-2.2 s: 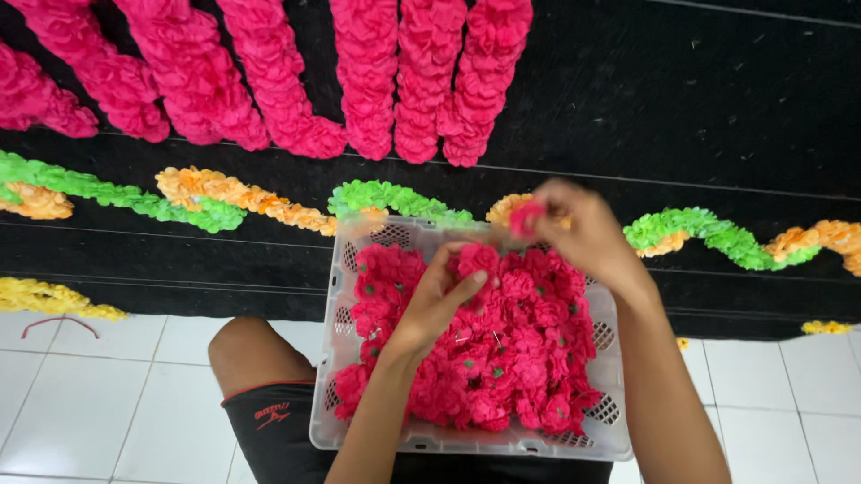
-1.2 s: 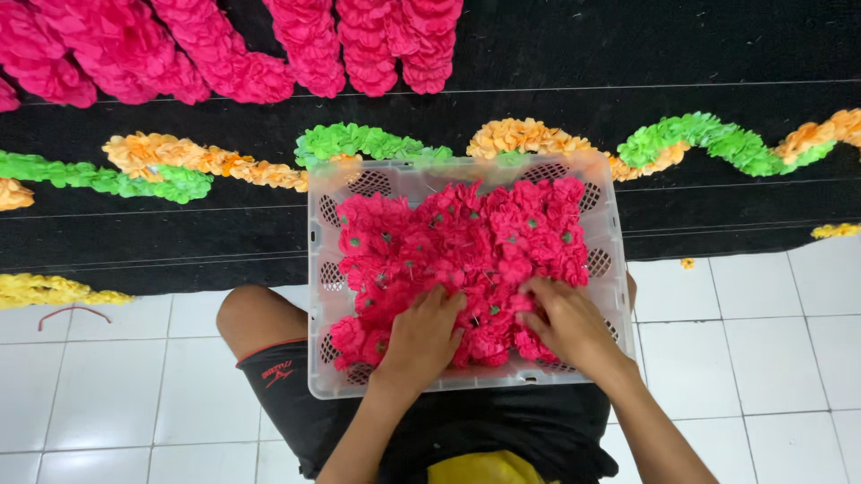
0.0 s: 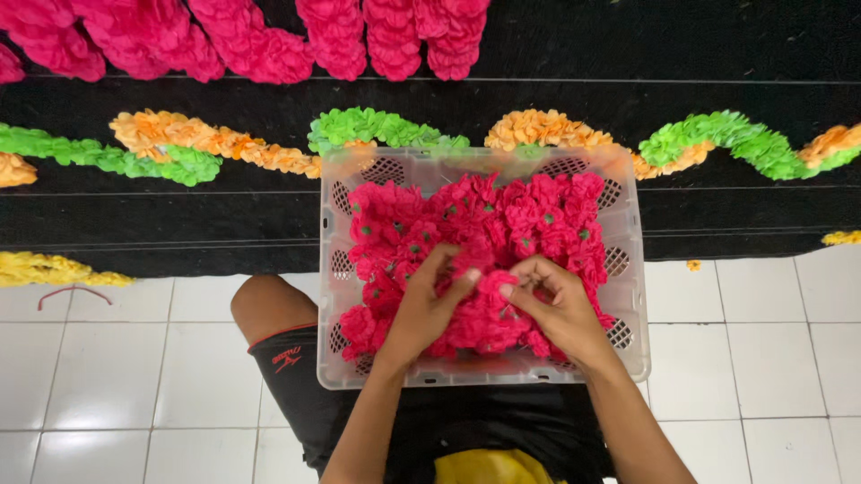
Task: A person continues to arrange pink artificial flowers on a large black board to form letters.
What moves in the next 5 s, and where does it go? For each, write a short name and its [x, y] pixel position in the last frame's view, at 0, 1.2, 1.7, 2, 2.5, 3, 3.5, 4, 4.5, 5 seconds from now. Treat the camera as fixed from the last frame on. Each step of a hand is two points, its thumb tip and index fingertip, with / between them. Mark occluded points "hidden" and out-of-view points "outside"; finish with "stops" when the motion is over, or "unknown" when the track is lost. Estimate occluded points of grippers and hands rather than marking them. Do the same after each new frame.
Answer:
pink artificial flower: [496, 289] [514, 70] [512, 46] [518, 54] [518, 54] hidden hidden hidden hidden hidden
pink artificial flower: hidden hidden [466, 201] [479, 188] [521, 113] [524, 55] [520, 30] [526, 36] hidden hidden
pink artificial flower: hidden hidden hidden hidden [455, 189] [466, 179] [484, 148] [532, 97] [535, 26] [539, 18]
left hand: [481, 281]/[472, 260] [427, 216]/[455, 214] [464, 223]/[453, 200] [469, 198]/[461, 179] [448, 176]/[454, 170] [471, 186]/[469, 174] [481, 162]/[477, 159] [534, 258]/[499, 205] [506, 280]/[502, 237] [497, 276]/[502, 251]
right hand: [505, 297]/[506, 286] [509, 84]/[513, 67] [515, 59]/[539, 42] [480, 199]/[476, 187] [511, 132]/[523, 113] [523, 69]/[530, 58] [519, 51]/[545, 55] [535, 108]/[537, 97] [537, 32]/[541, 36] [526, 23]/[557, 98]

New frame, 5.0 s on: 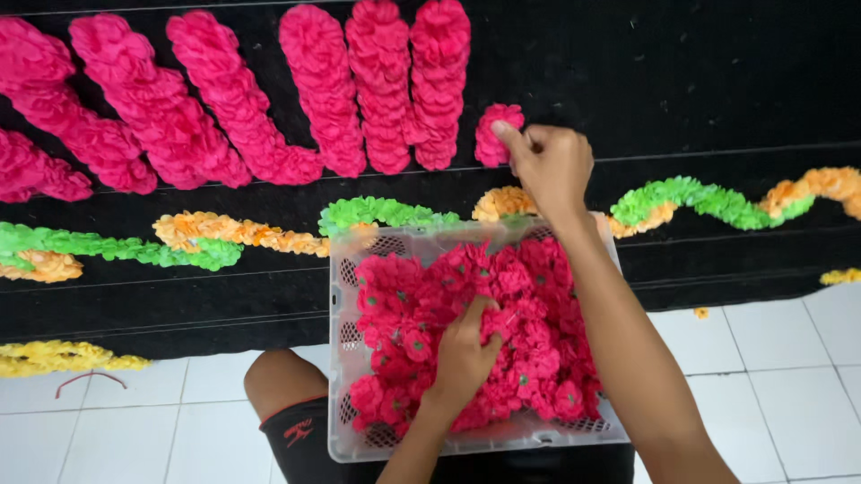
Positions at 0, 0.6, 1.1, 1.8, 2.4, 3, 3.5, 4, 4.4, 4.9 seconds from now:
pink artificial flower: hidden [457, 287] [491, 279] [495, 142] [493, 127] hidden hidden hidden hidden hidden
pink artificial flower: hidden hidden hidden [436, 247] [438, 230] hidden hidden hidden hidden hidden
pink artificial flower: hidden hidden hidden hidden hidden hidden hidden [572, 384] [522, 352] [509, 178]
pink artificial flower: hidden hidden hidden hidden hidden hidden hidden hidden [472, 356] [449, 286]
left hand: [497, 339]/[499, 314] [473, 297]/[454, 273] [441, 285]/[440, 277] [452, 254]/[449, 236] [456, 238]/[461, 234] [454, 358]/[470, 342] [448, 426]/[457, 406] [455, 374]/[454, 338] [485, 370]/[475, 351] [459, 293]/[452, 276]
right hand: [491, 129]/[526, 181] [476, 289]/[469, 279] [488, 284]/[488, 275] [497, 148]/[499, 140] [493, 262]/[493, 255] [543, 322]/[534, 299] [598, 439]/[578, 405] [566, 401]/[560, 381] [513, 367]/[517, 351] [507, 182]/[511, 183]

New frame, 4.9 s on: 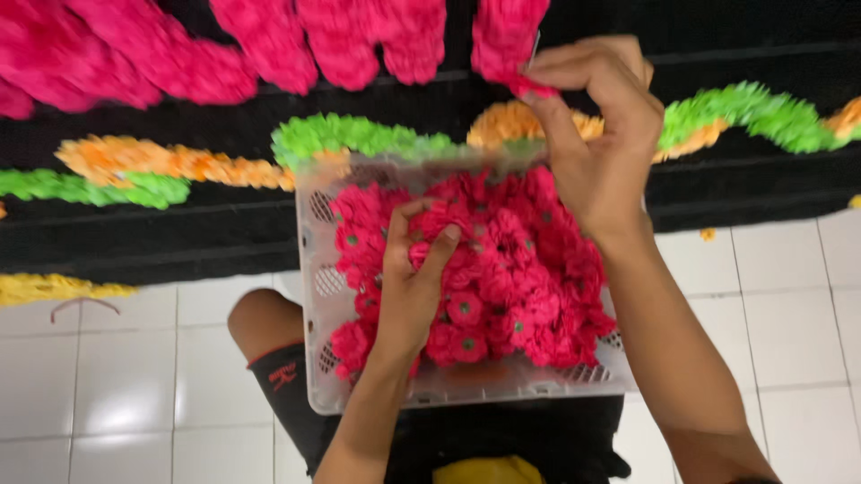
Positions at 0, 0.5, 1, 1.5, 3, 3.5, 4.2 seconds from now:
pink artificial flower: [529, 85] outside outside hidden hidden hidden hidden
pink artificial flower: [441, 226] [466, 138] [527, 15] outside hidden hidden hidden
pink artificial flower: hidden hidden [450, 160] [451, 135] outside hidden hidden
pink artificial flower: hidden [420, 180] [400, 157] [402, 153] [485, 60] outside outside
left hand: [454, 235]/[445, 213] [459, 161]/[448, 140] [446, 144]/[429, 116] [440, 129]/[424, 110] [484, 132]/[457, 37] [501, 273]/[497, 249] [435, 132]/[427, 118]
right hand: [524, 91]/[530, 93] outside [511, 45]/[511, 10] outside [485, 81]/[496, 77] outside outside

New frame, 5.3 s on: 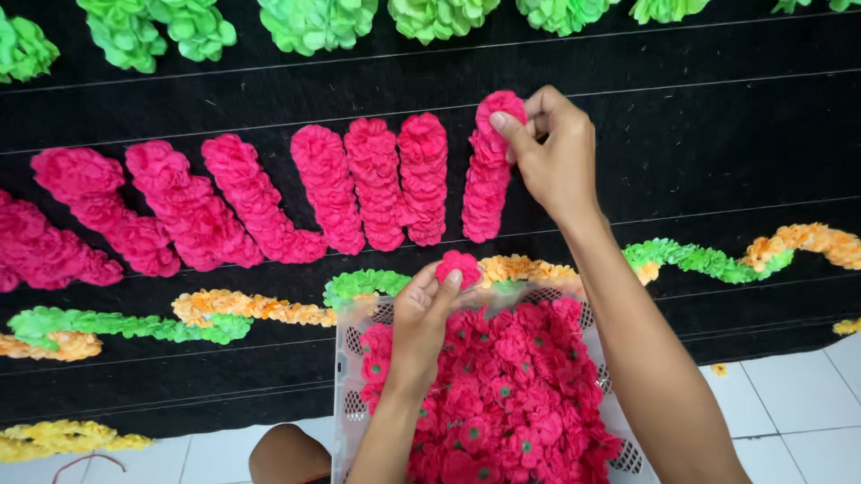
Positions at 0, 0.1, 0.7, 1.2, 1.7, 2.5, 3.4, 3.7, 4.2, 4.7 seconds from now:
pink artificial flower: [502, 113] [499, 106] [487, 120] stops
pink artificial flower: [459, 269] [459, 264] [466, 272] [447, 308] [536, 283] [545, 251] [528, 213] [528, 215] [528, 215] hidden
pink artificial flower: hidden hidden hidden hidden hidden hidden [512, 316] [504, 307] [537, 264] [529, 217]
pink artificial flower: hidden hidden hidden hidden hidden hidden [473, 325] [467, 315] [467, 289] [478, 306]
left hand: [458, 277]/[464, 266] [462, 277]/[468, 268] [466, 290]/[474, 278] [442, 321]/[432, 309] [573, 434]/[536, 370] [531, 423]/[531, 402] [502, 324]/[499, 310] [496, 311]/[486, 301] [475, 300]/[458, 283] [484, 311]/[472, 295]
right hand: [494, 119]/[520, 137] [494, 122]/[517, 138] [485, 131]/[510, 148] [489, 183]/[495, 222] [545, 284]/[548, 278] [549, 257]/[541, 255] [530, 221]/[548, 216] [516, 320]/[515, 301] [531, 276]/[534, 261] [530, 225]/[524, 214]

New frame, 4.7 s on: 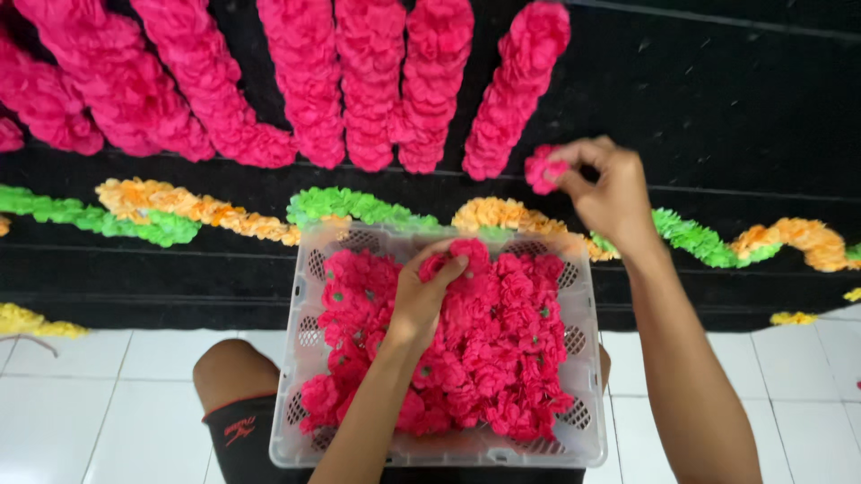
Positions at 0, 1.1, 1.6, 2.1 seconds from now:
pink artificial flower: [468, 257] [475, 277] stops
left hand: [474, 263]/[464, 244] [475, 286]/[464, 264] stops

